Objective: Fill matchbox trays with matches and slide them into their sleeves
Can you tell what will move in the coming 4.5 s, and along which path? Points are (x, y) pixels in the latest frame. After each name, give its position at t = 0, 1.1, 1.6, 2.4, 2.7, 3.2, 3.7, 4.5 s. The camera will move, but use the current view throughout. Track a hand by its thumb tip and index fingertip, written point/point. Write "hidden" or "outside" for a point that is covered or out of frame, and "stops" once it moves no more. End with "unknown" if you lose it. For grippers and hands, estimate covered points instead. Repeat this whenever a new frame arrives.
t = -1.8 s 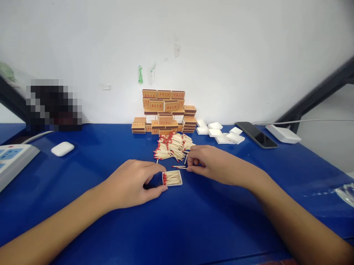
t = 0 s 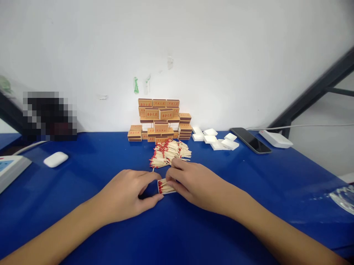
white matchbox tray: (167, 186) (167, 187) (167, 186) (167, 186) (168, 186) (169, 203) (169, 200) (167, 188)
red-tipped match: hidden hidden (182, 167) (185, 166) (174, 174) hidden hidden hidden
red-tipped match: (153, 170) (153, 170) (153, 170) (153, 170) (153, 170) (153, 170) (165, 175) hidden
left hand: (160, 194)/(159, 187) (160, 194)/(159, 186) (160, 193)/(161, 183) (160, 194)/(161, 182) (160, 195)/(161, 184) (158, 215)/(157, 206) (158, 211)/(159, 201) (159, 197)/(159, 188)
right hand: (170, 181)/(172, 185) (174, 184)/(174, 186) (185, 159)/(186, 163) (191, 165)/(193, 170) (182, 176)/(185, 178) (167, 173)/(156, 169) (171, 172)/(173, 176) (169, 166)/(174, 164)

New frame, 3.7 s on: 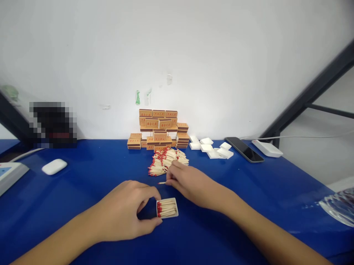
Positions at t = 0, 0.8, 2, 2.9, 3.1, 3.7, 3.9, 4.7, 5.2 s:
white matchbox tray: (167, 208) (165, 196) stops
left hand: (157, 220)/(157, 210) (158, 206)/(157, 196) (158, 206)/(158, 195) (159, 205)/(156, 196) (158, 206)/(157, 194) stops
right hand: (170, 180)/(172, 184) (168, 174)/(172, 172) (171, 180)/(169, 185) (167, 186)/(168, 189) (172, 188)/(171, 185) (171, 190)/(167, 194) (170, 189)/(168, 193) (176, 185)/(179, 191) (172, 188)/(177, 191)

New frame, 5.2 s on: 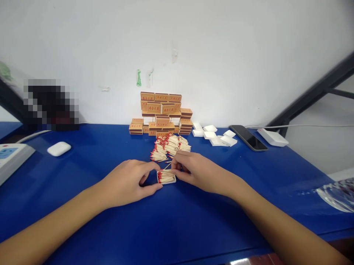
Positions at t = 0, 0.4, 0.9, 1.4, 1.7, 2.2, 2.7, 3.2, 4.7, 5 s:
white matchbox tray: (166, 177) (167, 177) (168, 179) (168, 180) (168, 182) (168, 185) (168, 183) (167, 176) (166, 181) (166, 181)
left hand: (160, 185)/(159, 175) (160, 185)/(160, 174) (161, 188)/(161, 178) (160, 189)/(159, 180) (160, 191)/(160, 181) (160, 193)/(160, 184) (160, 191)/(162, 182) (160, 185)/(160, 174) (158, 189)/(159, 181) (157, 190)/(158, 180)
right hand: (173, 171)/(177, 174) (181, 158)/(182, 161) (181, 162)/(184, 165) (170, 174)/(172, 176) (174, 164)/(175, 168) (170, 171)/(173, 173) (178, 163)/(168, 160) (171, 162)/(173, 165) (181, 155)/(181, 159) (182, 161)/(184, 163)

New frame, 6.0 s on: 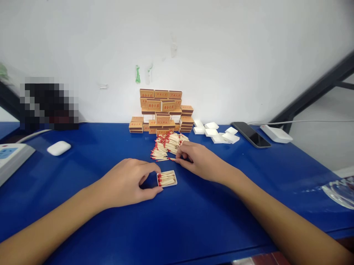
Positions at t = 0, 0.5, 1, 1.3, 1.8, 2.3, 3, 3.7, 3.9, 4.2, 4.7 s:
small bunch of red-tipped matches: (174, 160) (182, 167) (184, 166) (185, 168) (183, 168) (183, 168) (165, 175) (165, 176) hidden hidden hidden
right hand: (178, 159)/(181, 162) (183, 168)/(189, 171) (186, 167)/(193, 169) (186, 165)/(193, 169) (185, 168)/(191, 167) (188, 171)/(190, 173) (173, 172)/(172, 174) (171, 175)/(171, 177) (171, 173)/(171, 176) (171, 173)/(174, 177) (171, 176)/(170, 179)

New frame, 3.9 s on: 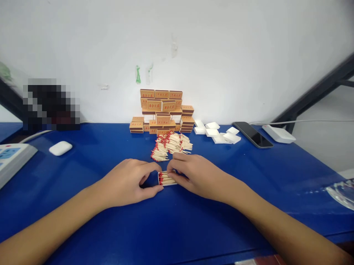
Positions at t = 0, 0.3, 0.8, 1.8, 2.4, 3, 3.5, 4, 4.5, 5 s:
white matchbox tray: (168, 178) (168, 178) (168, 179) (167, 178) (167, 178) (168, 177) (167, 177) (167, 177) (165, 174) (164, 164)
left hand: (159, 187)/(159, 179) (159, 187)/(157, 180) (160, 187)/(155, 181) (159, 186)/(156, 180) (159, 186)/(156, 180) (159, 186)/(158, 178) (159, 185)/(157, 177) (158, 186)/(158, 175) (158, 183)/(158, 173) (156, 173)/(160, 159)
right hand: (171, 173)/(171, 177) (172, 174)/(174, 177) (171, 177)/(170, 180) (169, 173)/(171, 176) (172, 173)/(172, 176) (173, 173)/(170, 178) (173, 177)/(170, 181) (175, 166)/(173, 169) (209, 133)/(208, 130) (173, 179)/(166, 159)

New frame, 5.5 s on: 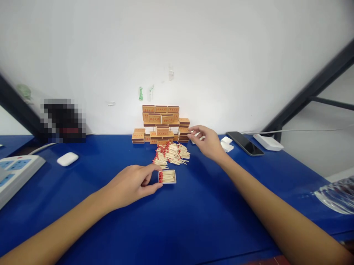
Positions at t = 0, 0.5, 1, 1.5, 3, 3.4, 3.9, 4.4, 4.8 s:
white matchbox tray: (167, 177) (168, 181) (168, 181) (168, 181) (176, 162) (175, 161) (173, 158) (169, 159) (162, 158)
orange matchbox sleeve: (185, 131) (184, 131) (184, 131) (188, 129) (158, 161) (158, 163) (158, 161) (161, 161) (161, 157)
left hand: (161, 184)/(162, 173) (162, 187)/(162, 176) (161, 189)/(162, 179) (164, 190)/(163, 174) (153, 168)/(156, 156) (153, 170)/(157, 157) (154, 169)/(156, 155) (156, 171)/(157, 155) (158, 167)/(158, 152)
right hand: (189, 135)/(189, 132) (187, 131)/(190, 136) (187, 130)/(190, 134) (190, 126)/(198, 136) (182, 169)/(179, 158) (181, 168)/(177, 157) (177, 165)/(176, 152) (171, 167)/(170, 154) (165, 174)/(161, 149)

